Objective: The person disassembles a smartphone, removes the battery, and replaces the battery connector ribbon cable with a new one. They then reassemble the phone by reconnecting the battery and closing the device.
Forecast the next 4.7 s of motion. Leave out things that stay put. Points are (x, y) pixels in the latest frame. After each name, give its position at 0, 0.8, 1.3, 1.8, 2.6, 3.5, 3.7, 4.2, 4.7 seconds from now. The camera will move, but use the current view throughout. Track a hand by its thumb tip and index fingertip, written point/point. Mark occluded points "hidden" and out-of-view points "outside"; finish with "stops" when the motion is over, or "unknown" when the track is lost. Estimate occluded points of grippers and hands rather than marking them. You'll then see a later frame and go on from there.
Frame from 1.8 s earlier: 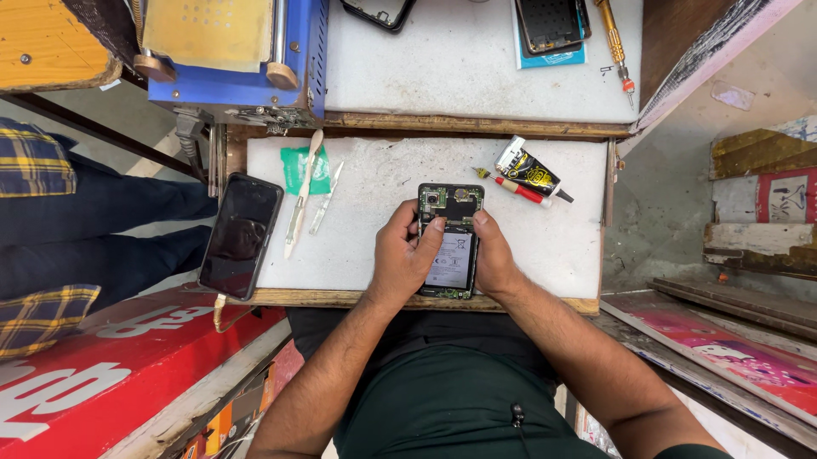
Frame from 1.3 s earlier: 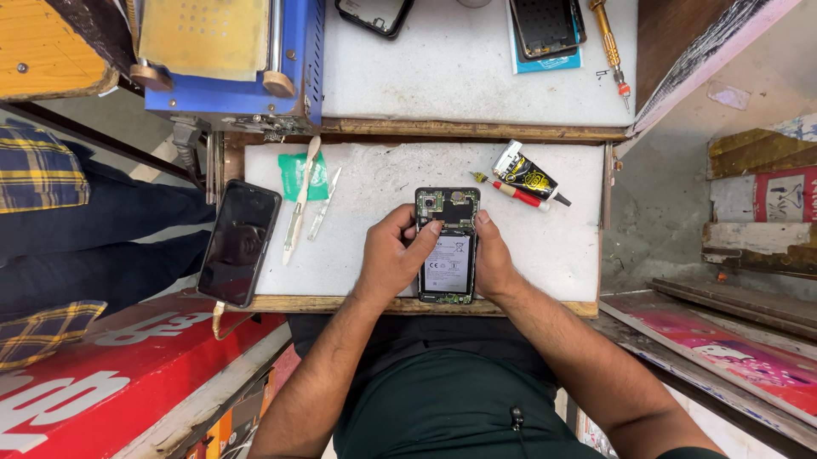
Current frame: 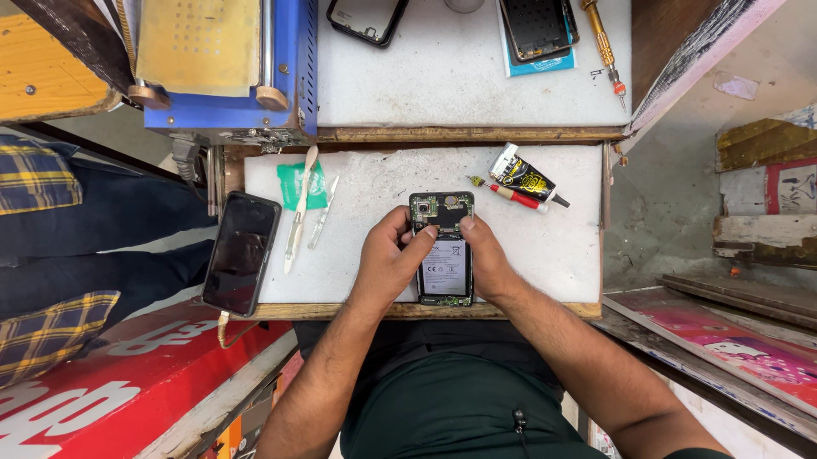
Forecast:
opened smartphone with exposed circuit board: (443, 249) (445, 246) (446, 241) (438, 243) (438, 245) (438, 242) (431, 237) stops
phone battery with white label: (444, 268) (443, 267) (446, 260) (439, 262) (436, 263) (436, 259) (432, 254) stops
left hand: (434, 232)/(436, 227) (433, 233)/(437, 215) (434, 234)/(424, 204) (425, 236)/(429, 223) (429, 228)/(422, 194) (436, 221)/(431, 217) (424, 212)/(420, 204) (429, 217)/(421, 190) (431, 225)/(420, 195)
right hand: (465, 220)/(427, 221) (446, 231)/(433, 220) (464, 207)/(428, 207) (457, 209)/(420, 210) (452, 213)/(421, 211) (464, 204)/(429, 204) (456, 210)/(426, 197) (451, 215)/(441, 203) (453, 218)/(441, 211)

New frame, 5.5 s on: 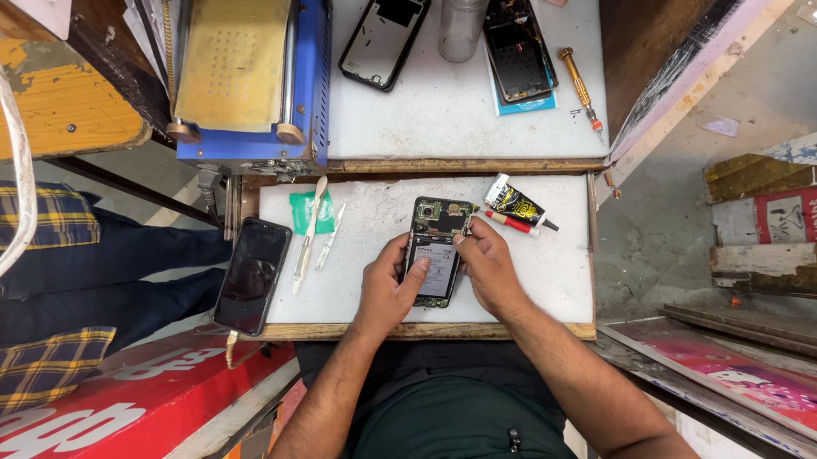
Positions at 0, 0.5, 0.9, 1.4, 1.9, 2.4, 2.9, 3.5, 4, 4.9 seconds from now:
opened smartphone with exposed circuit board: (437, 251) (443, 242) (449, 226) (458, 221) (392, 238) (408, 251) (422, 226) (419, 234) (426, 233) (437, 228)
phone battery with white label: (434, 269) (437, 260) (438, 244) (443, 238) hidden hidden hidden hidden hidden hidden
left hand: (427, 261)/(421, 235) (437, 263)/(417, 220) (464, 265)/(445, 218) (468, 260)/(457, 215) (377, 234)/(407, 207) (369, 243)/(431, 234) (449, 265)/(404, 197) (439, 270)/(406, 202) (448, 270)/(409, 203) (462, 266)/(416, 196)
right hand: (458, 239)/(448, 230) (461, 231)/(451, 224) (463, 232)/(457, 212) (470, 226)/(468, 207) (468, 224)/(446, 218) (432, 241)/(423, 227) (446, 226)/(436, 208) (439, 241)/(431, 218) (447, 238)/(439, 218) (463, 232)/(457, 213)

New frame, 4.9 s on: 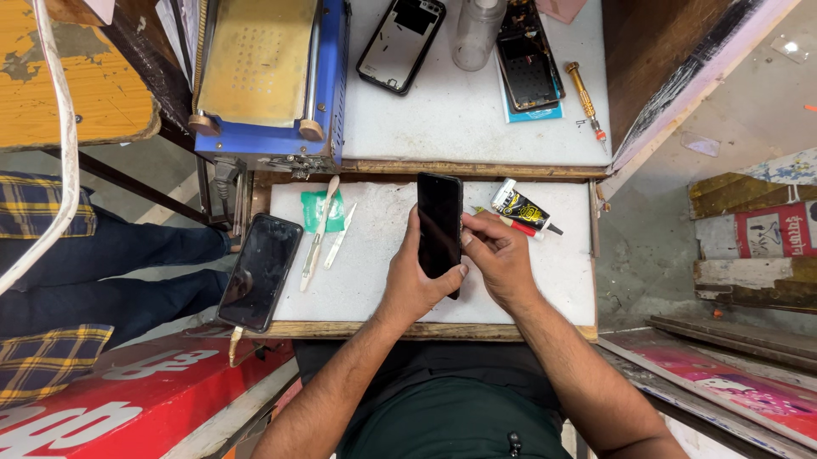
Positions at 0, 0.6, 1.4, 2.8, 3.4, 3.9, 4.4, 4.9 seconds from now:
white toothbrush: (319, 233) (319, 233) (319, 233) (319, 233) (332, 236) (341, 232) (389, 174) (417, 121)
metal tweezers: (340, 236) (340, 236) (340, 236) (340, 236) (341, 231) (344, 224) (370, 180) (406, 120)
left hand: (463, 270)/(419, 200) (471, 270)/(422, 200) (470, 273)/(415, 206) (474, 269)/(416, 204) (328, 256)/(305, 232) (331, 250)/(323, 247) (375, 190)/(372, 180) (425, 255)/(422, 225)
right hand: (464, 237)/(459, 219) (470, 232)/(463, 212) (471, 236)/(463, 216) (475, 232)/(466, 213) (470, 226)/(466, 201) (473, 226)/(468, 203) (472, 224)/(460, 201) (463, 229)/(461, 200)

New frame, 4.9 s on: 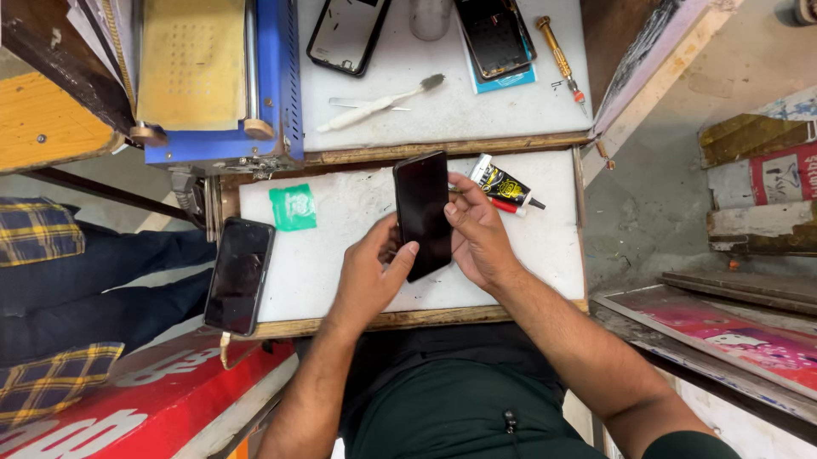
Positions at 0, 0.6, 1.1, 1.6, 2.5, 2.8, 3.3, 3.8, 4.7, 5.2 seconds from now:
opened smartphone with exposed circuit board: (424, 214) (443, 220) (443, 224) (447, 218) (420, 212) (414, 216) (443, 222) (445, 215) (414, 195) (466, 205)
phone battery with white label: hidden (447, 239) (449, 245) (443, 238) hidden hidden (448, 245) (452, 237) (403, 246) (345, 235)
left hand: (411, 240)/(406, 208) (434, 225)/(432, 212) (447, 217)/(446, 203) (442, 248)/(413, 204) (459, 268)/(416, 204) (454, 264)/(419, 210) (436, 239)/(430, 220) (445, 229)/(435, 206) (433, 251)/(385, 199) (391, 257)/(368, 208)
right hand: (449, 208)/(447, 177) (479, 190)/(423, 198) (473, 195)/(426, 209) (470, 202)/(428, 189) (418, 246)/(412, 190) (416, 253)/(406, 197) (465, 203)/(429, 193) (462, 197)/(431, 184) (432, 228)/(421, 180) (503, 165)/(436, 166)

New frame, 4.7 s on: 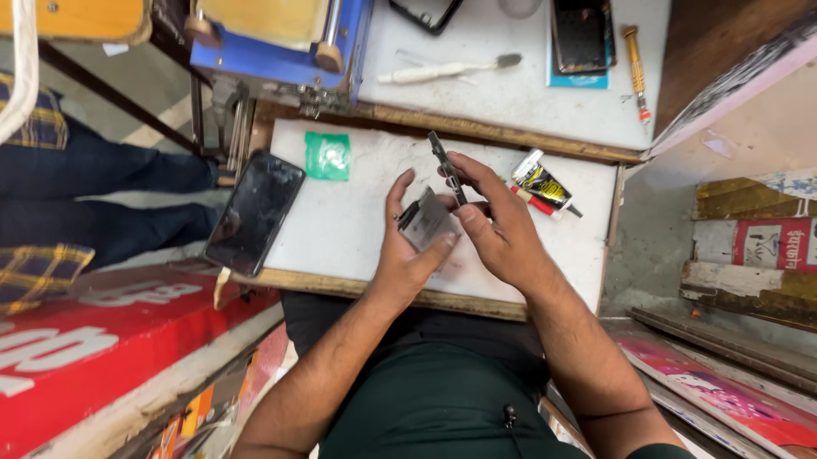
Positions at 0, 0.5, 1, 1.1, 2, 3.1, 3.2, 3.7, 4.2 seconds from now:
opened smartphone with exposed circuit board: (449, 176) (494, 199) (475, 213) (474, 213) (468, 213) (481, 211) (478, 214) (471, 223) (482, 195)
phone battery with white label: (428, 224) (368, 199) (362, 201) stops
left hand: (452, 237)/(411, 174) (402, 233)/(393, 179) (454, 202)/(454, 188) (459, 200)/(460, 186) (461, 196)/(464, 181) (457, 236)/(463, 223) (452, 223)/(458, 213) (447, 206)/(467, 188) (477, 259)/(446, 176)
right hand: (463, 213)/(457, 163) (542, 168)/(472, 153) (521, 186)/(477, 181) (520, 189)/(477, 185) (512, 189)/(463, 190) (538, 176)/(454, 172) (532, 183)/(455, 180) (520, 195)/(464, 191) (527, 187)/(481, 160)

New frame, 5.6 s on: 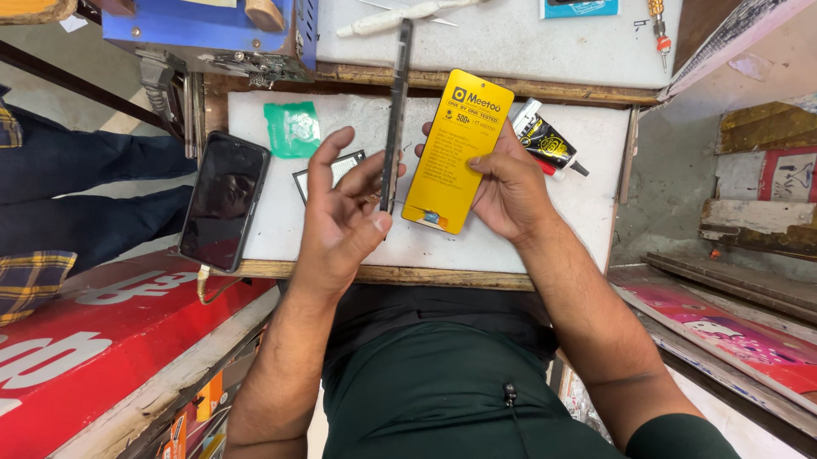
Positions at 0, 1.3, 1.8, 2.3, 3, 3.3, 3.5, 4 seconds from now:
opened smartphone with exposed circuit board: (396, 121) (464, 110) (461, 98) (368, 183) (362, 178) stops
yellow-backed phone display with ribbon cable: (457, 152) (428, 170) (437, 193) (469, 151) (449, 164) (466, 149) (473, 151) (477, 155)
left hand: (384, 221)/(346, 135) (461, 200)/(409, 113) (452, 193)/(393, 110) (366, 246)/(346, 192) (444, 224)/(436, 203) (423, 241)/(426, 225) (423, 243)/(433, 232) (428, 250)/(432, 246)
right hand: (472, 167)/(466, 97) (444, 197)/(433, 173) (442, 190)/(440, 167) (482, 172)/(483, 165) (456, 167)/(450, 162) (473, 153)/(462, 143) (477, 162)/(468, 149) (478, 168)/(473, 155)

